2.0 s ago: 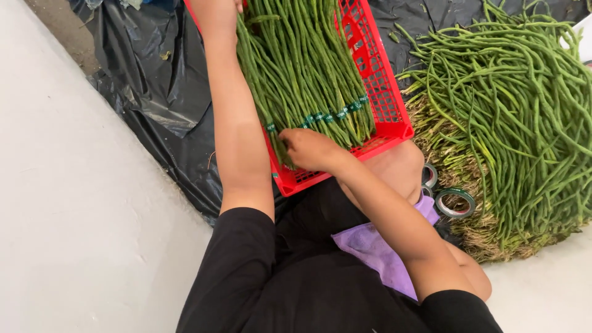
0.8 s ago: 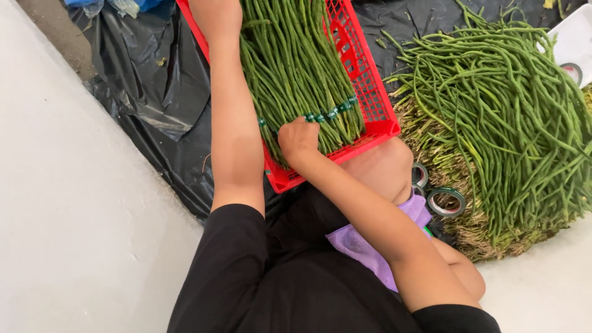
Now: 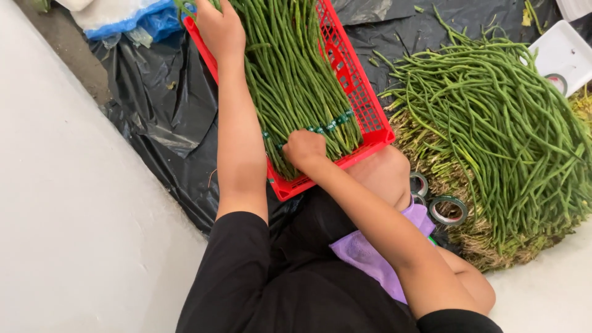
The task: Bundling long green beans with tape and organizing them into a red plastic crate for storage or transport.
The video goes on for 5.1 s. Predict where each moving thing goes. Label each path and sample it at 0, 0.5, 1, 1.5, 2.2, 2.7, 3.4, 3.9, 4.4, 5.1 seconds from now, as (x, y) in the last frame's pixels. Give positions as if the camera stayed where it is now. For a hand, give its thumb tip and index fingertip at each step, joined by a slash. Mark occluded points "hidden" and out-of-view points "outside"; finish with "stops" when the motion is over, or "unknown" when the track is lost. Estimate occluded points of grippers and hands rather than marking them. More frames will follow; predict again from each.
taped bundle of long green beans: (263, 83) (272, 84) (311, 78) (378, 115) (395, 156) (421, 175) (431, 199) (432, 204) (437, 207) (453, 219)
left hand: outside (222, 1)/outside outside (388, 128)/(397, 76) (442, 192)/(439, 188) (454, 200)/(454, 199) (478, 216)/(464, 212) (470, 217)/(452, 216) (474, 220)/(454, 218) (509, 236)/(494, 247)
right hand: (290, 144)/(299, 146) (310, 117)/(313, 130) (380, 134)/(383, 146) (436, 179)/(447, 185) (480, 222)/(494, 203) (535, 252)/(540, 236) (490, 228)/(496, 222) (496, 224)/(492, 225) (501, 226)/(494, 225) (501, 226)/(509, 229)

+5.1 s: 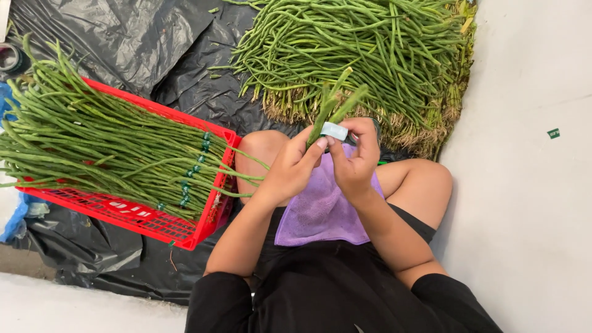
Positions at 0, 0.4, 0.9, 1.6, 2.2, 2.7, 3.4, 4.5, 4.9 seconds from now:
taped bundle of long green beans: (287, 164) (290, 166) (283, 171) (267, 162) (266, 155) (265, 149) (259, 154) (272, 152) (286, 160)
left hand: (325, 140)/(327, 156) (307, 138)/(319, 155) (314, 145)/(307, 158) (306, 148)/(294, 138) (300, 140)/(287, 138) (300, 141)/(287, 141) (291, 146)/(285, 133) (314, 144)/(304, 137) (331, 157)/(320, 142)
right hand: (327, 133)/(338, 128) (335, 138)/(333, 133) (326, 131)/(323, 130) (314, 126)/(306, 111) (313, 153)/(313, 101) (329, 133)/(324, 118) (316, 113)/(319, 115) (324, 153)/(327, 133) (335, 156)/(338, 159)

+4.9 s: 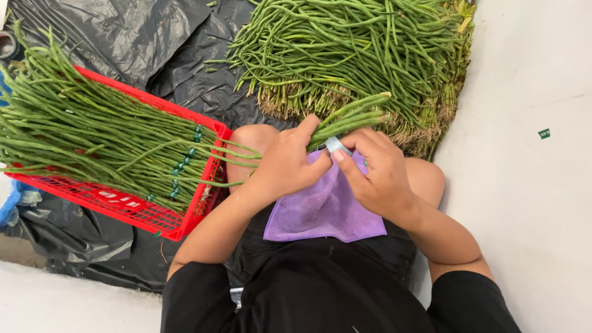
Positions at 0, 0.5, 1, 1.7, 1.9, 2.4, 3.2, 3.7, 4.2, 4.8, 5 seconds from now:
taped bundle of long green beans: (282, 154) (291, 158) (284, 156) (281, 163) (284, 164) (290, 164) (291, 163) (294, 165) (294, 163) stops
left hand: (328, 154)/(317, 139) (333, 144)/(318, 139) (324, 144)/(315, 140) (326, 136)/(321, 155) (333, 146)/(340, 141) (338, 146)/(333, 154) (325, 126)/(327, 160) (334, 135)/(334, 165) (338, 139)/(332, 169) (333, 136)/(331, 166) (333, 146)/(330, 155)
right hand: (331, 152)/(335, 156) (339, 164)/(342, 165) (332, 184)/(335, 169) (346, 137)/(345, 76) (366, 112)/(355, 67) (394, 71)/(383, 105) (400, 84)/(378, 113) (421, 154)/(370, 123) (345, 147)/(346, 119) (347, 125)/(342, 125) (345, 124)/(339, 124)

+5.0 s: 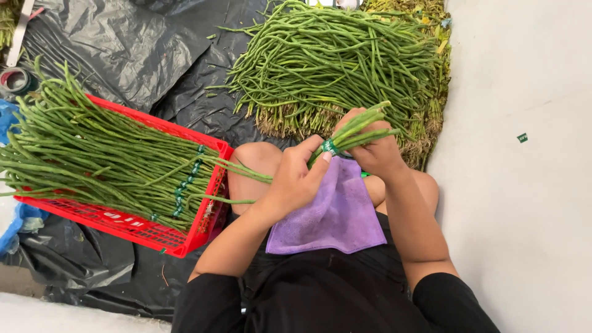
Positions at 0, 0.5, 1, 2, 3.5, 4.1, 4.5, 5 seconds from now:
taped bundle of long green beans: (294, 171) (297, 169) (297, 166) (293, 168) (302, 158) stops
left hand: (327, 156)/(325, 165) (330, 151)/(332, 140) (328, 139)/(334, 135) (327, 144)/(329, 132) (339, 137)/(334, 128) (335, 141)/(326, 120) (328, 146)/(327, 124) (323, 140)/(332, 117)
right hand: (338, 137)/(332, 137) (343, 140)/(340, 139) (339, 141)/(345, 149) (333, 145)/(334, 147) (341, 132)/(340, 146) (337, 135)/(334, 148) (334, 140)/(330, 153) (344, 136)/(338, 147)

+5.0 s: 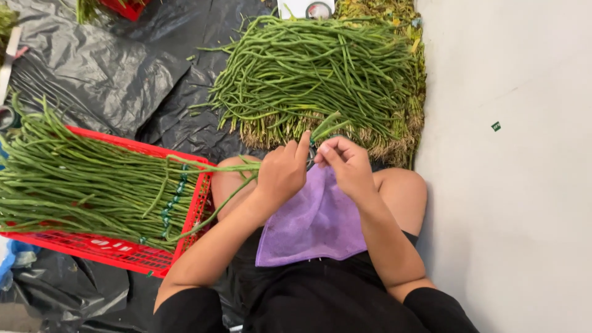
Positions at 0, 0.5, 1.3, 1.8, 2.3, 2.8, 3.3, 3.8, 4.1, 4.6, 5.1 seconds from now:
taped bundle of long green beans: (279, 168) (276, 169) (285, 179) (291, 175) (286, 175) (287, 184) (293, 185) (288, 184) (286, 186) (279, 176) (281, 185)
left hand: (301, 151)/(308, 127) (286, 144)/(295, 125) (305, 156)/(315, 137) (296, 152)/(309, 136) (300, 150)/(303, 127) (302, 162)/(299, 124) (312, 161)/(311, 131) (311, 160)/(304, 133) (310, 162)/(305, 134) (292, 155)/(288, 121) (310, 162)/(315, 167)
right hand: (322, 145)/(318, 156) (316, 148)/(312, 144) (311, 151)/(312, 159) (317, 153)/(318, 161) (311, 147)/(312, 155) (308, 152)/(310, 160) (317, 153)/(317, 163) (314, 160)/(310, 162) (313, 162)/(309, 164) (335, 149)/(325, 146) (315, 154)/(313, 125)

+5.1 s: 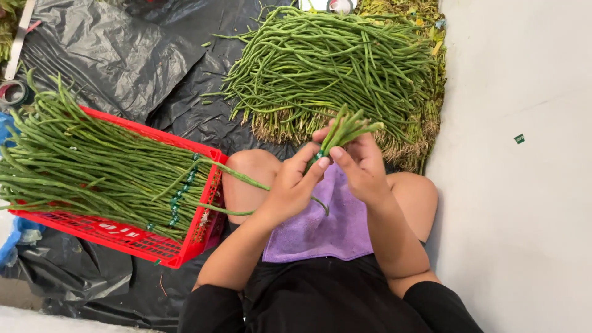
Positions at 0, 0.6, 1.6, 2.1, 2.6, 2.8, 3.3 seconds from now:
taped bundle of long green beans: (296, 180) (302, 186) (304, 197) (287, 187) (280, 194) (272, 196) (232, 203)
left hand: (327, 159)/(331, 165) (330, 165)/(330, 184) (346, 200)/(343, 192) (325, 187)/(319, 185) (320, 178)/(317, 177) (315, 183)/(302, 178) (271, 186)/(253, 191)
right hand: (334, 151)/(333, 122) (348, 158)/(353, 149) (409, 188)/(397, 196) (388, 240)/(348, 216) (326, 184)/(314, 152) (329, 177)/(320, 156) (289, 174)/(295, 169)

